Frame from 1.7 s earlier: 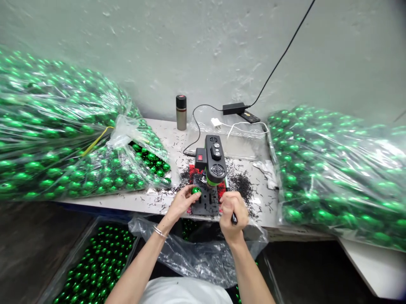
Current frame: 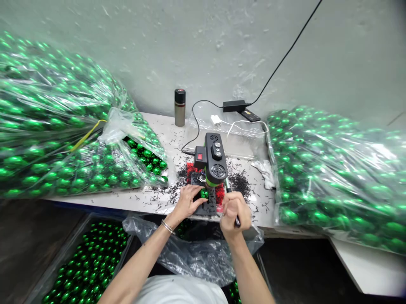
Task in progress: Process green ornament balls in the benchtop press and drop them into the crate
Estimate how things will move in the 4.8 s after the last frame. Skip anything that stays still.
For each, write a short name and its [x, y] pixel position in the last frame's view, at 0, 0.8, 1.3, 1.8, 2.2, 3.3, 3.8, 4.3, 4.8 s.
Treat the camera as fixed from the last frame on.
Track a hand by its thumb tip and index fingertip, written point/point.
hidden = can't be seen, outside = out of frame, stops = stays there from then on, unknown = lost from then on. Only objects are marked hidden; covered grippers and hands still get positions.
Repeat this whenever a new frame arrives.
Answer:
black press lever handle: [236, 218] [235, 216] [234, 216] [233, 218] [232, 218] [225, 217] [238, 214] [236, 213] [235, 215]
green ornament ball: hidden hidden [154, 161] [190, 191] [202, 196] [204, 192] [201, 197] [180, 269] hidden
left hand: [206, 198]/[206, 189] [165, 168]/[167, 165] [162, 162]/[160, 156] [190, 187]/[191, 183] [203, 197]/[203, 189] [205, 198]/[204, 190] [204, 197]/[203, 190] [168, 184]/[168, 175] [162, 175]/[163, 167]
right hand: [229, 203]/[223, 214] [229, 200]/[224, 213] [228, 200]/[223, 215] [228, 201]/[222, 215] [227, 202]/[221, 215] [224, 214]/[216, 218] [232, 199]/[224, 209] [230, 196]/[224, 211] [229, 199]/[222, 212]

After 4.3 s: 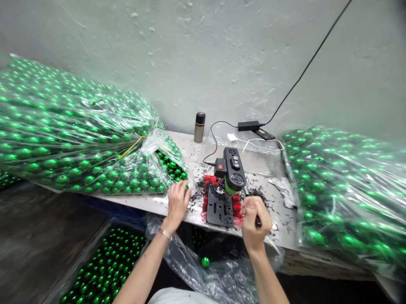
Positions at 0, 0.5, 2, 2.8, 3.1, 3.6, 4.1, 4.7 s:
left hand: [190, 191]/[189, 184] [183, 184]/[185, 177] [202, 196]/[207, 201] [196, 198]/[198, 198] [197, 200]/[199, 199] [199, 201]/[200, 193] [207, 208]/[202, 193] [209, 212]/[206, 196]

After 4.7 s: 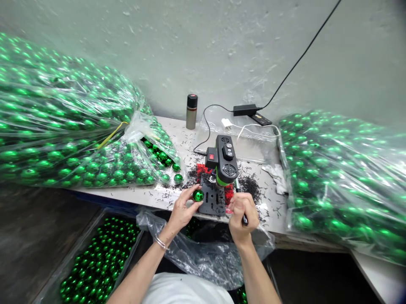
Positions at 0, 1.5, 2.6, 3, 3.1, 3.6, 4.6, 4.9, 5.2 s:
black press lever handle: [244, 215] [242, 217] [235, 216] [246, 215] [254, 209] [247, 212] [244, 216] [244, 216] [238, 218]
green ornament ball: [198, 195] [213, 195] [214, 194] [212, 194] [209, 198] hidden hidden hidden hidden
green ornament ball: [178, 178] [178, 178] [178, 178] [178, 178] [178, 178] [181, 177] [210, 190] [214, 194] [214, 195]
left hand: [200, 203]/[197, 187] [214, 197]/[214, 188] [217, 199]/[215, 189] [215, 199]/[213, 190] [212, 206]/[210, 194] [183, 173]/[180, 178] [210, 192]/[209, 184] [215, 197]/[214, 189] [216, 197]/[214, 190]
right hand: [238, 201]/[231, 212] [237, 202]/[230, 212] [232, 212]/[225, 215] [241, 202]/[233, 210] [244, 195]/[236, 205] [242, 197]/[234, 208] [238, 200]/[231, 210] [238, 202]/[232, 211] [235, 208]/[228, 214]

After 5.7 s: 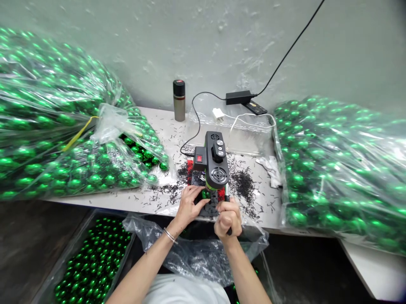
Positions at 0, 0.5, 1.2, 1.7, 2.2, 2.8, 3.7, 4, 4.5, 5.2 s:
black press lever handle: [228, 222] [223, 219] [245, 222] [241, 224] [240, 226] [243, 211] stops
green ornament ball: [206, 194] [206, 194] [190, 208] [185, 217] [181, 222] [183, 228] hidden hidden hidden hidden
green ornament ball: [164, 165] [164, 165] [164, 165] [164, 165] [164, 165] [164, 165] [164, 165] [164, 165] [166, 169] [171, 185]
left hand: [207, 198]/[206, 189] [207, 198]/[206, 189] [191, 213]/[186, 204] [185, 223]/[179, 210] [178, 227]/[179, 212] [180, 233]/[183, 217] [161, 185]/[163, 180] [155, 173]/[158, 168] [170, 174]/[168, 164] [170, 188]/[173, 177]
right hand: [227, 218]/[218, 220] [221, 217]/[215, 220] [236, 201]/[227, 215] [235, 204]/[225, 217] [233, 204]/[225, 218] [221, 212]/[231, 194] [264, 261]/[272, 250] [217, 232]/[213, 224] [206, 244]/[200, 236] [198, 245]/[189, 239]

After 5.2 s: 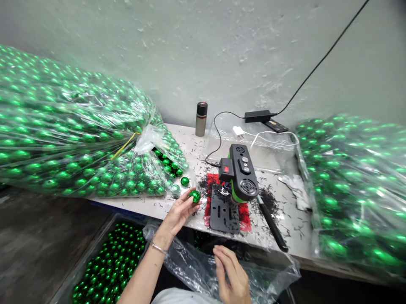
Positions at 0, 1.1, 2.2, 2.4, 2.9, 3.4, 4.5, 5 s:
black press lever handle: [273, 227] [273, 227] [273, 227] [273, 227] [256, 239] [258, 240] [267, 240] [266, 241]
green ornament ball: [195, 196] [202, 202] [226, 207] [226, 208] [226, 208] [226, 208] hidden hidden
green ornament ball: [185, 181] [185, 181] [185, 181] [185, 181] [185, 181] [185, 181] [188, 179] [199, 192]
left hand: [194, 198]/[196, 188] [204, 203]/[203, 196] [228, 211]/[227, 203] [228, 211]/[227, 204] [228, 212]/[227, 204] [229, 212]/[228, 203] [191, 181]/[190, 174] [198, 191]/[201, 190]
right hand: [221, 261]/[213, 252] [221, 262]/[212, 254] [259, 257]/[259, 244] [266, 233]/[283, 219] [252, 233]/[244, 236] [255, 229]/[248, 239] [259, 221]/[252, 236] [258, 222]/[252, 237]

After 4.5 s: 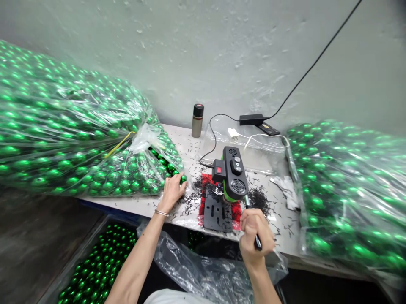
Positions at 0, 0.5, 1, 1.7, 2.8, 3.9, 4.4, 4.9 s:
black press lever handle: [256, 236] [255, 237] [254, 237] [250, 239] [265, 230] [258, 234] [260, 229] [266, 216]
green ornament ball: [183, 179] [193, 191] [211, 200] [220, 208] [220, 223] hidden hidden hidden
green ornament ball: hidden hidden hidden [183, 175] [183, 175] [187, 189] [196, 186] [194, 181]
left hand: [186, 181]/[186, 174] [193, 190]/[195, 189] [214, 201]/[211, 196] [222, 211]/[220, 203] [223, 231]/[220, 216] [190, 190]/[188, 185] [197, 183]/[195, 184] [196, 178]/[195, 176]
right hand: [250, 219]/[243, 233] [249, 219]/[243, 233] [248, 219]/[242, 233] [245, 224]/[238, 234] [256, 211]/[250, 227] [252, 216]/[245, 231] [249, 215]/[245, 220] [160, 290]/[159, 263]

